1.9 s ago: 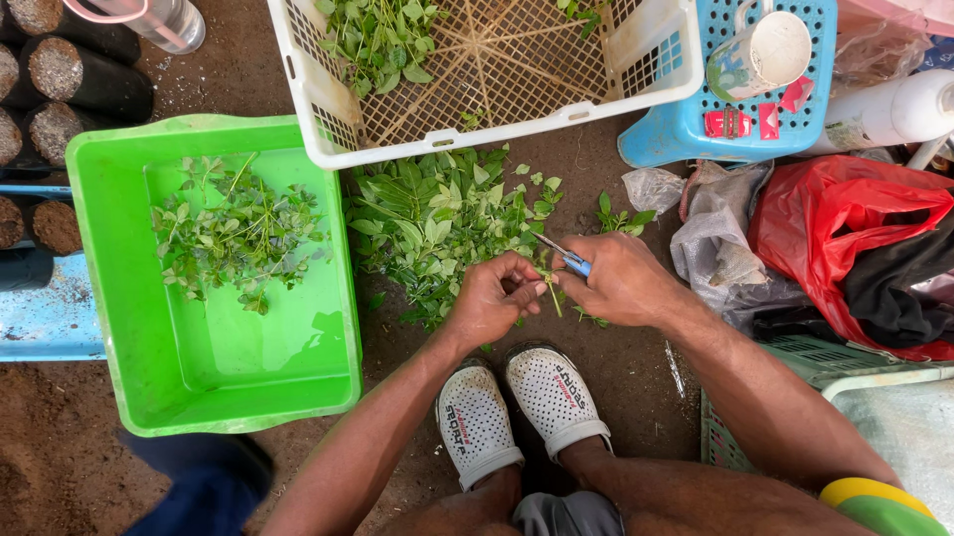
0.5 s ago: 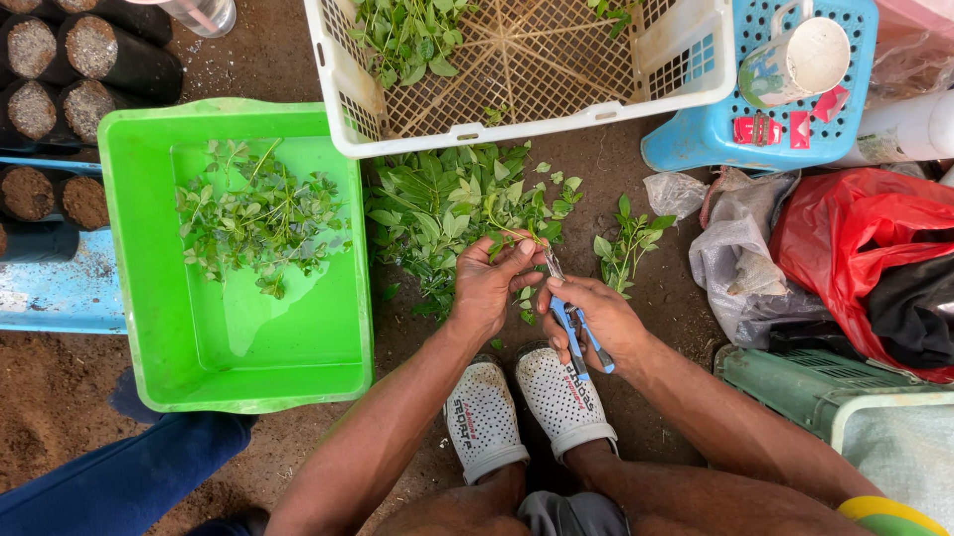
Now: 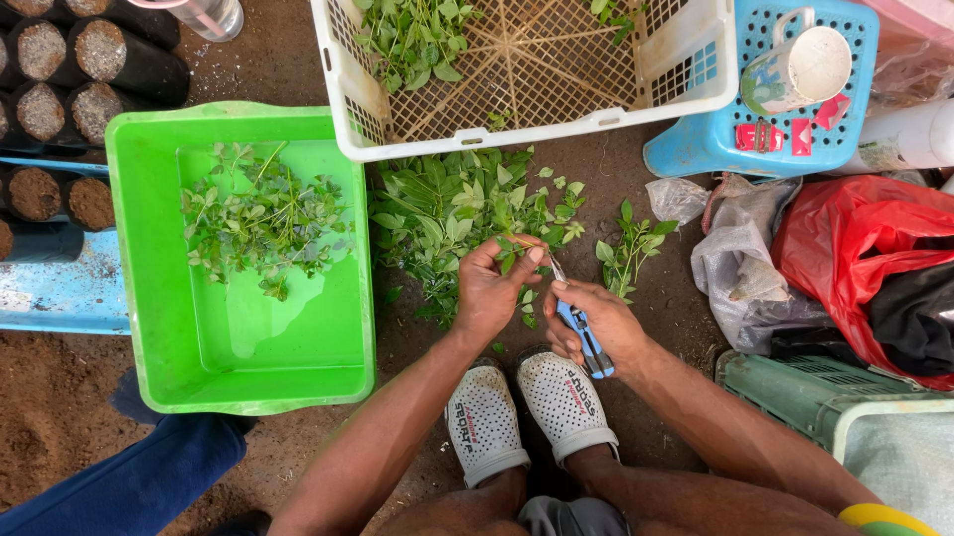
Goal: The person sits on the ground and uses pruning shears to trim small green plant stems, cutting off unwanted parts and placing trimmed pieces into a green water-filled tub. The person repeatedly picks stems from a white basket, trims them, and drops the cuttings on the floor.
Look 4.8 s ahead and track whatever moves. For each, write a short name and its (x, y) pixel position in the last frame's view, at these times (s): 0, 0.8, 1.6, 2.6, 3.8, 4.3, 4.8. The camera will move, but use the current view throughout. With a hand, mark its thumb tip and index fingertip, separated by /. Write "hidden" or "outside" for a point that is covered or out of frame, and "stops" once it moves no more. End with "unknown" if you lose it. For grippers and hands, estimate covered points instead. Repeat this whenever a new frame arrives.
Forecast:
blue-handled pruning shears: (574, 317) (592, 271) (585, 299) (579, 299) (653, 273) (613, 255) (569, 282)
long-stemmed leafy green sprig: (617, 256) (617, 256) (617, 256) (617, 256) (630, 243) (572, 209) (509, 207)
left hand: (537, 253)/(540, 244) (498, 273)/(524, 254) (510, 270)/(528, 252) (516, 266)/(523, 252) (553, 290)/(555, 282) (565, 286)/(570, 281) (533, 258)/(537, 252)
right hand: (560, 283)/(552, 312) (579, 282)/(583, 263) (578, 322)/(570, 301) (569, 325)/(568, 303) (619, 266)/(623, 262) (587, 252)/(583, 245) (554, 291)/(578, 292)

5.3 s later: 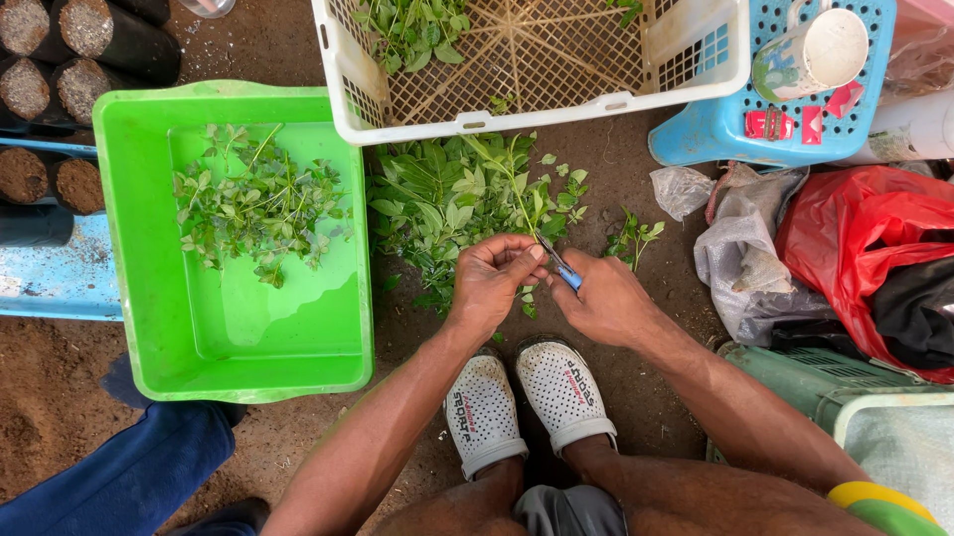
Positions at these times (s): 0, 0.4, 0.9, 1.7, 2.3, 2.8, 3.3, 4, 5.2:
blue-handled pruning shears: (568, 274) (569, 275) (575, 278) (575, 253) (588, 265) (577, 254) (582, 296) (574, 291) (659, 257)
long-stemmed leafy green sprig: (516, 191) (513, 191) (518, 192) (534, 221) (521, 231) (524, 242) (514, 255) (517, 259) hidden
left hand: (537, 251)/(539, 245) (535, 250)/(537, 242) (536, 252)/(539, 246) (516, 259)/(514, 251) (477, 242)/(475, 233) (476, 247)/(476, 237) (473, 240)/(473, 234) (474, 242)/(473, 235) (505, 267)/(506, 260)
right hand: (550, 284)/(576, 284) (553, 286)/(574, 287) (553, 292)/(556, 297) (564, 272)/(571, 256) (573, 289)/(576, 264) (574, 274)/(565, 259) (578, 331)/(565, 305) (567, 316)/(572, 301) (628, 251)/(649, 255)

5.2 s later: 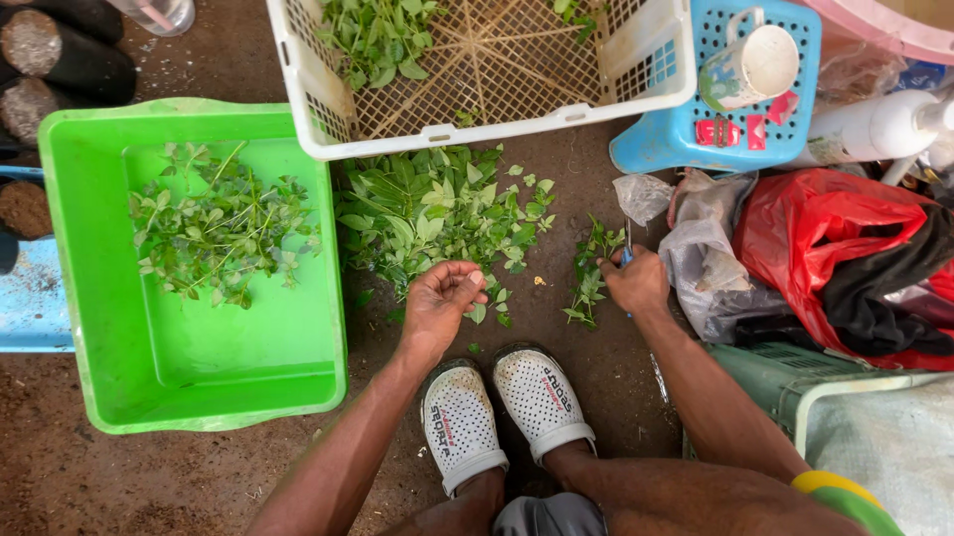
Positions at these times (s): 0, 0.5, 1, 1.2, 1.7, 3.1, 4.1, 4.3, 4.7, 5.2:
blue-handled pruning shears: (626, 261) (583, 259) (538, 230) (522, 213) (431, 219) (554, 236) (594, 224) (617, 244) (589, 247) (588, 239)
green sprig with narrow leaves: (601, 246) (545, 231) (494, 219) (472, 208) (360, 227) (481, 247) hidden hidden hidden hidden
left hand: (478, 277)/(479, 269) (478, 284)/(477, 270) outside outside (396, 277)/(391, 257) (444, 263)/(443, 252) (406, 264)/(404, 253) (327, 266)/(342, 244) (470, 283)/(463, 263) (441, 285)/(436, 259)
right hand: (597, 256)/(617, 259) (559, 261)/(559, 254) (516, 238)/(515, 230) (496, 225)/(492, 217) (400, 243)/(398, 235) (535, 261)/(544, 248) (584, 246)/(584, 235) (600, 259)/(603, 253) (563, 263)/(579, 243) (564, 261)/(565, 253)

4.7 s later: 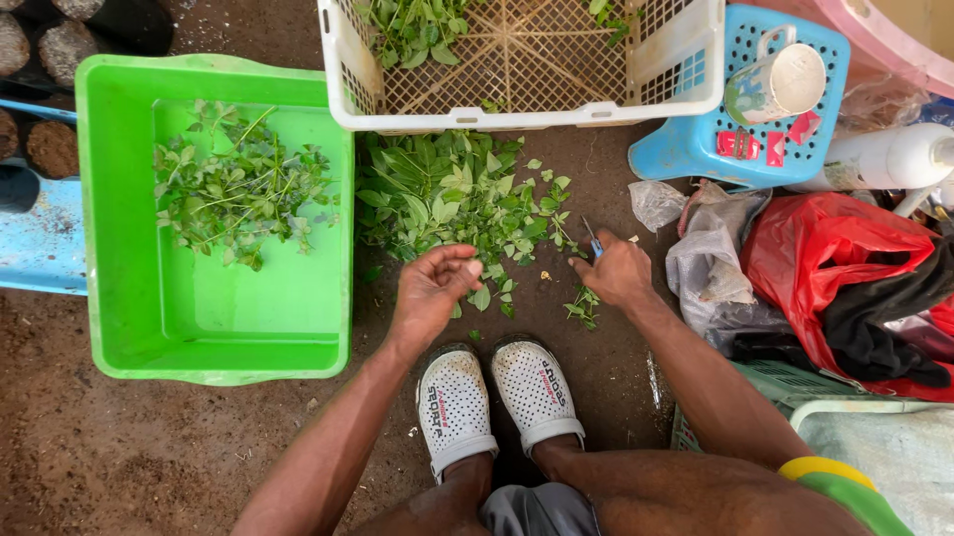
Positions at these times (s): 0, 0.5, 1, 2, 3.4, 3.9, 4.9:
blue-handled pruning shears: (598, 247) (597, 239) (503, 222) (182, 253) (513, 178) (491, 199) (509, 211)
thin green sprig with small leaves: (563, 235) (551, 232) (458, 251) (254, 285) (439, 203) (443, 219) (471, 227)
left hand: (478, 268)/(473, 249) (449, 266)/(448, 240) (443, 277)/(442, 258) (331, 261)/(309, 233) (417, 216)/(411, 205) (427, 232)/(422, 221) (458, 236)/(453, 227)
right hand: (570, 260)/(588, 243) (571, 258)/(573, 250) (498, 250)/(492, 239) (208, 321)/(195, 315) (505, 207)/(488, 178) (495, 223)/(487, 201) (511, 232)/(514, 211)

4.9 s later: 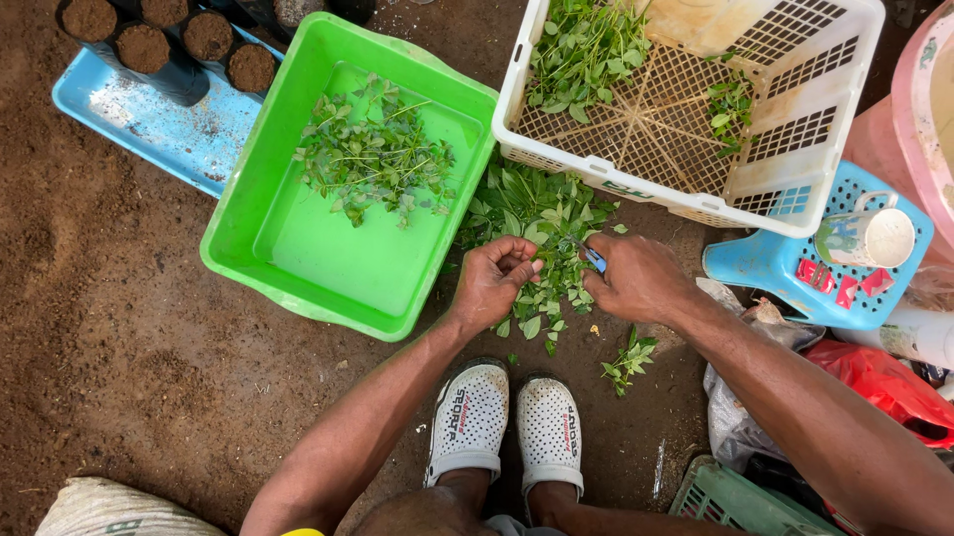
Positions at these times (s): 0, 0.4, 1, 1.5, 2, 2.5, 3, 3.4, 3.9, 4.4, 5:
blue-handled pruning shears: (593, 258) (596, 263) (612, 237) (614, 246) (622, 349) (660, 350) (662, 318) (656, 318) (656, 294) (640, 282) (644, 277)
thin green sprig with small leaves: (555, 259) (557, 262) (576, 250) (575, 252) hidden hidden hidden hidden hidden hidden hidden
short bushy green sprig: (629, 360) (629, 360) (629, 360) (629, 360) (615, 371) (632, 343) (627, 301) (616, 310) (607, 306) (602, 281) (591, 272)
left hand: (538, 263)/(536, 254) (543, 267)/(543, 257) (549, 272)/(552, 262) (536, 272)/(540, 259) (504, 247)/(516, 246) (546, 297)/(548, 294) (563, 314)/(560, 271) (614, 290)/(627, 263) (602, 322)/(609, 306) (593, 296)/(601, 292) (573, 272)/(575, 268)
right hand: (590, 276)/(597, 260) (592, 278)/(602, 268) (583, 234)/(584, 244) (588, 240)/(584, 249) (619, 374)/(615, 357) (635, 360)/(640, 356) (633, 327)/(637, 330) (627, 335)/(625, 332) (624, 297)/(622, 291) (609, 281)/(609, 274) (611, 274)/(610, 266)

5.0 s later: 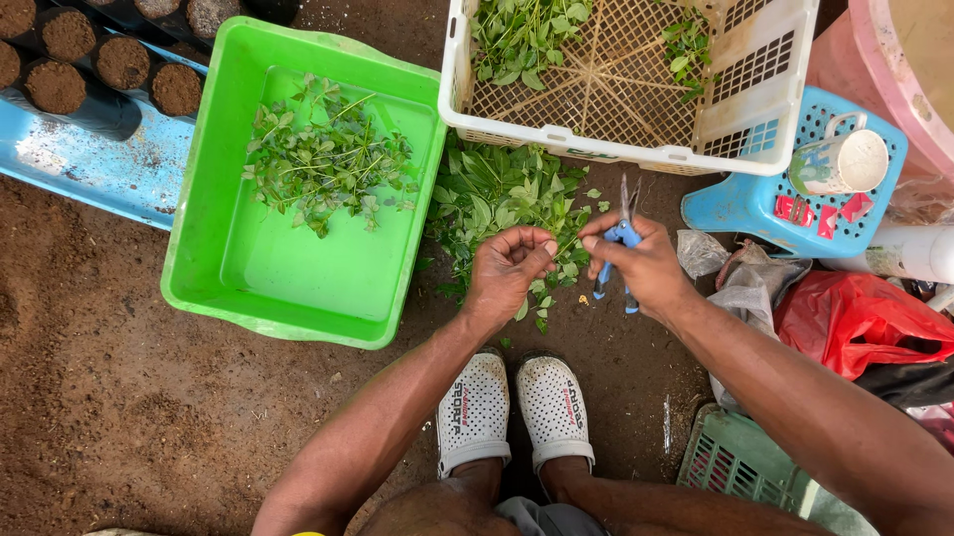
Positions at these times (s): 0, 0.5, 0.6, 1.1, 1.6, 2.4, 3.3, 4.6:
blue-handled pruning shears: (623, 240) (621, 222) (615, 223) (611, 237) (604, 246) (593, 261) (590, 264) (596, 272)
short bushy green sprig: (566, 246) (564, 231) (561, 237) (562, 233) (557, 243) (540, 249) stops
left hand: (551, 247)/(553, 242) (543, 242)/(542, 235) (541, 242)/(540, 233) (547, 244)/(548, 223) (546, 245)/(548, 223) (530, 237)/(542, 226) (532, 244)/(542, 237) (525, 237)/(536, 231)
right hand: (590, 242)/(588, 234) (591, 223)/(584, 221) (582, 235)/(579, 224) (576, 238)/(575, 227) (572, 251)/(569, 239) (568, 269)/(573, 284) (566, 275)/(580, 288) (571, 269)/(584, 293)

